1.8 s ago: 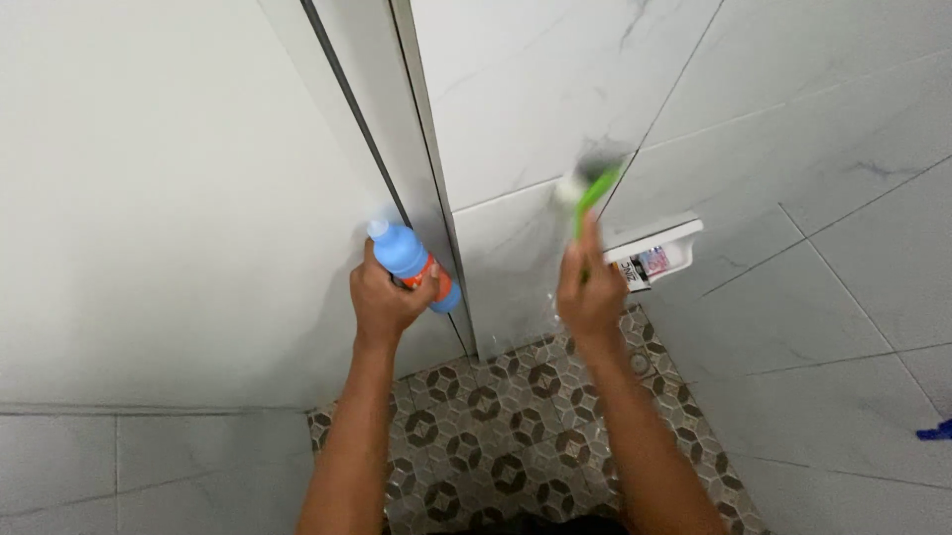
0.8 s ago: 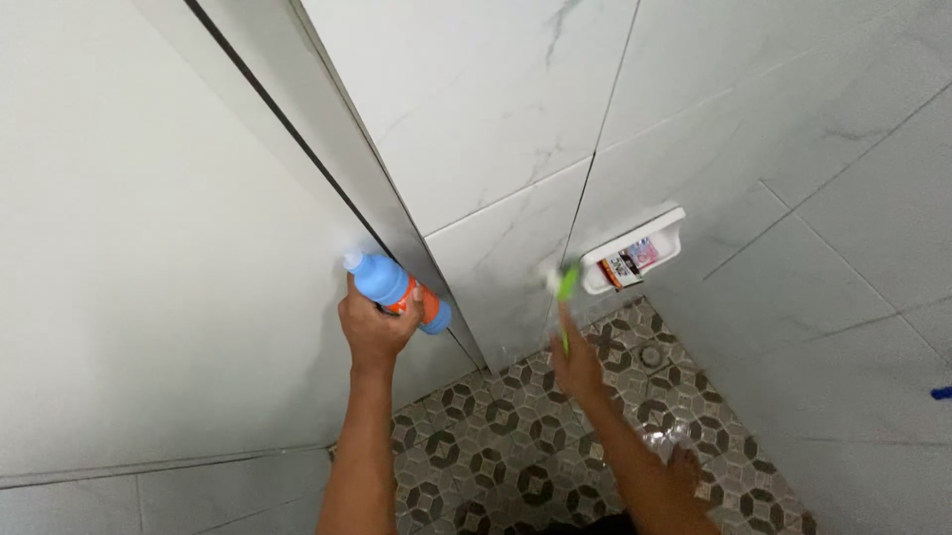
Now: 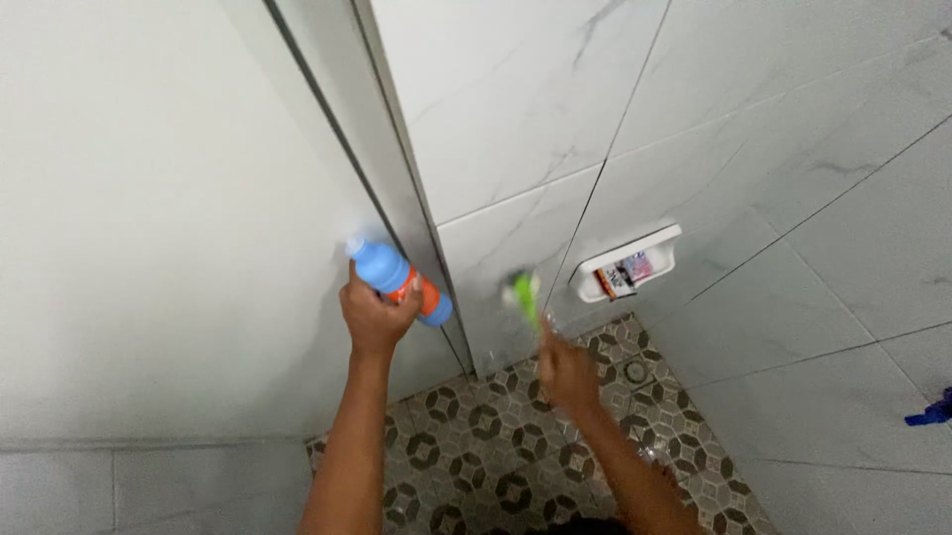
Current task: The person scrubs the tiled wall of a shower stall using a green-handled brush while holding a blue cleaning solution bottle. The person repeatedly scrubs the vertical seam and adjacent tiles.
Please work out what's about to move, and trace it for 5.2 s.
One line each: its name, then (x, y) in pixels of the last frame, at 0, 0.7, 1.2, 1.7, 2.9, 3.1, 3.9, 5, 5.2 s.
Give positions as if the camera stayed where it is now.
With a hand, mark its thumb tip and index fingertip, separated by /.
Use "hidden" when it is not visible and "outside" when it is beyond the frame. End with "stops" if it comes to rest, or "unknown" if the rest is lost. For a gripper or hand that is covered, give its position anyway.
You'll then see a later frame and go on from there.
green-handled scrub brush: (531, 308) (543, 243) (449, 249) (543, 231) (572, 203) (484, 334) (463, 281) (509, 339) (522, 252)
right hand: (547, 344)/(543, 311) (555, 289)/(550, 256) (463, 298)/(457, 263) (537, 280)/(547, 249) (567, 244)/(585, 208) (484, 369)/(490, 338) (467, 323)/(466, 287) (517, 375)/(518, 343) (511, 300)/(529, 257)

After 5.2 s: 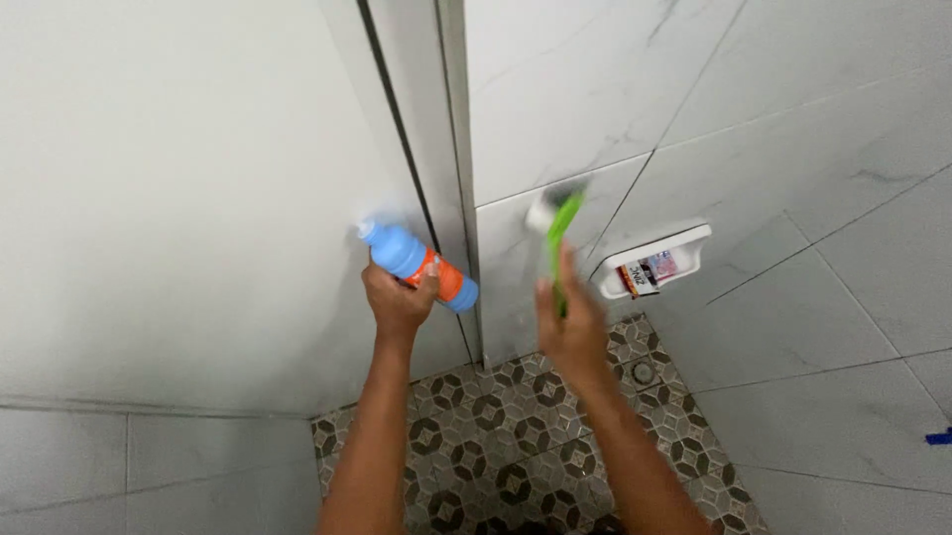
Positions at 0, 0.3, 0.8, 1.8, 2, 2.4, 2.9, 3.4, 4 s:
green-handled scrub brush: (555, 242) (561, 250) (611, 148) (583, 317) (658, 175) (586, 305) (593, 242) (573, 224) (518, 299)
left hand: (427, 268)/(408, 259) (428, 270)/(406, 262) (429, 271)/(405, 263) (429, 262)/(404, 251) (432, 261)/(407, 254) (427, 258)/(407, 246) (428, 257)/(406, 251) (451, 269)/(418, 257) (443, 268)/(407, 254)
right hand: (542, 289)/(561, 248) (555, 300)/(562, 268) (604, 219)/(621, 173) (595, 353)/(594, 323) (646, 231)/(664, 197) (591, 344)/(592, 317) (590, 275)/(595, 253) (555, 270)/(580, 236) (517, 295)/(531, 315)

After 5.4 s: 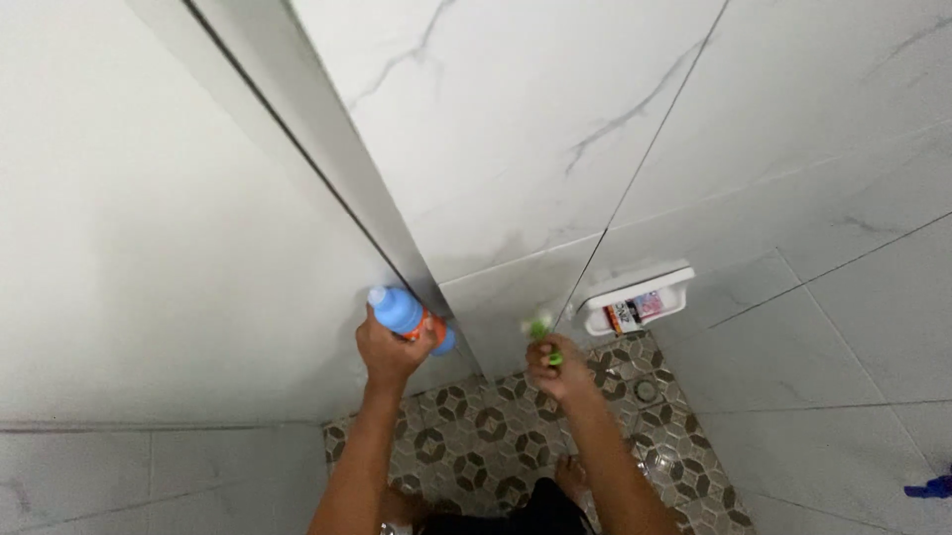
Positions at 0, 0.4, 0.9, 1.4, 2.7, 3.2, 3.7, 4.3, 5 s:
blue cleaner bottle with orange label: (412, 320) (407, 320) (410, 333) (413, 327) (406, 328) (405, 331) stops
green-handled scrub brush: (544, 339) (568, 334) (524, 358) (519, 357) (540, 363) (460, 391) (483, 369) (511, 346) (467, 379)
left hand: (427, 322)/(391, 306) (425, 317)/(390, 320) (426, 332)/(388, 326) (434, 326)/(386, 316) (424, 334)/(390, 314) (424, 336)/(390, 328) (423, 337)/(386, 313) (423, 339)/(389, 312) (416, 340)/(386, 322)
right hand: (539, 334)/(547, 343) (571, 347)/(569, 339) (521, 351)/(539, 362) (511, 354)/(521, 360) (530, 373)/(539, 358) (449, 407)/(462, 377) (468, 385)/(492, 371) (490, 373)/(512, 342) (474, 412)/(472, 382)

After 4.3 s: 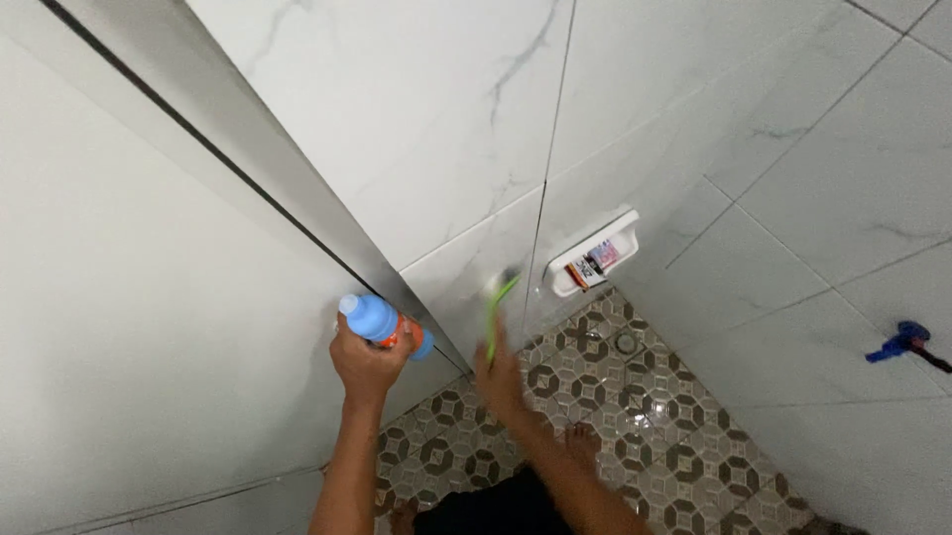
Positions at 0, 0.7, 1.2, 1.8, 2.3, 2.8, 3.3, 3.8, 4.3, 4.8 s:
blue cleaner bottle with orange label: (387, 325) (386, 332) (383, 334) (389, 330) (396, 326) (393, 316) (400, 330) (531, 338) (563, 282) (441, 384)
green-handled scrub brush: (494, 314) (460, 360) (450, 311) (472, 281) (483, 218) (508, 224) (538, 282) (540, 282) (515, 276) (480, 268)
left hand: (406, 329)/(365, 312) (400, 331)/(365, 323) (396, 333)/(370, 317) (404, 331)/(374, 316) (414, 327)/(381, 308) (412, 316)/(377, 302) (419, 332)/(384, 320) (532, 332)/(525, 316) (538, 262)/(546, 258) (447, 375)/(438, 358)
right hand: (481, 345)/(494, 310) (475, 390)/(466, 361) (458, 339)/(451, 312) (470, 307)/(469, 279) (483, 254)/(482, 217) (508, 261)/(508, 229) (537, 316)/(538, 309) (547, 320)/(549, 285) (512, 299)/(507, 275) (489, 303)/(485, 268)

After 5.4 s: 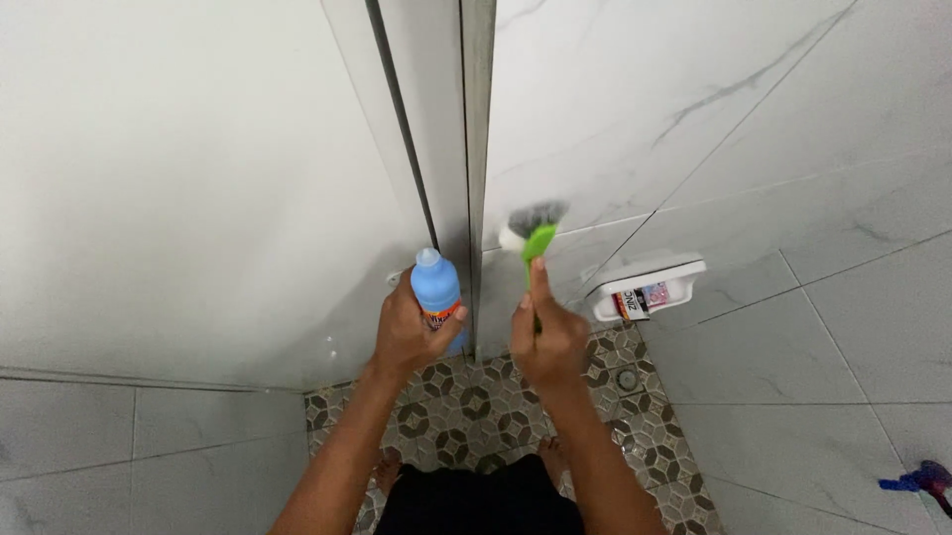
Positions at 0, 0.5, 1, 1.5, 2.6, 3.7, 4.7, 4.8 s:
blue cleaner bottle with orange label: (440, 300) (429, 285) (430, 296) (434, 298) (436, 293) (448, 283) stops
green-handled scrub brush: (533, 259) (491, 268) (497, 293) (512, 325) (552, 310) (670, 235) (604, 294) (666, 247)
left hand: (461, 307)/(428, 278) (449, 290)/(420, 271) (446, 300)/(422, 282) (455, 303)/(432, 286) (457, 299)/(432, 284) (471, 293)/(435, 276) (466, 288)/(432, 263) (465, 288)/(430, 260)
right hand: (531, 299)/(534, 263) (493, 307)/(486, 271) (494, 324)/(494, 297) (511, 361)/(516, 333) (549, 349)/(558, 316) (656, 284)/(676, 252) (601, 325)/(618, 295) (651, 289)/(677, 258)

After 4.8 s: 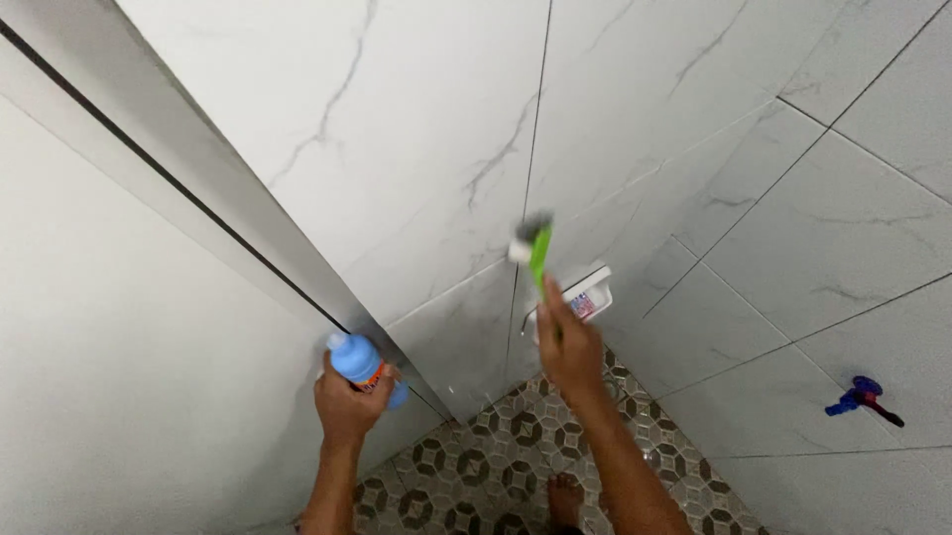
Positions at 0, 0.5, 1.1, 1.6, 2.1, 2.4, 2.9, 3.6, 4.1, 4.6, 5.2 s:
green-handled scrub brush: (538, 272) (519, 325) (481, 368) (462, 367) (431, 337) (448, 370) (464, 386) (447, 379) (478, 396) (452, 359) (449, 354)
left hand: (390, 368)/(352, 355) (385, 364)/(354, 357) (391, 365)/(364, 360) (384, 370)/(373, 366) (376, 374)/(371, 377) (386, 373)/(369, 368) (385, 373)/(370, 381) (383, 370)/(374, 367) (382, 365)/(362, 364) (382, 373)/(364, 368) (383, 374)/(366, 371)
right hand: (541, 311)/(550, 277) (527, 357)/(530, 325) (490, 403)/(487, 366) (473, 403)/(471, 366) (443, 380)/(439, 344) (462, 408)/(459, 376) (479, 419)/(473, 390) (464, 413)/(457, 380) (497, 425)/(487, 396) (463, 390)/(455, 356) (452, 385)/(452, 391)

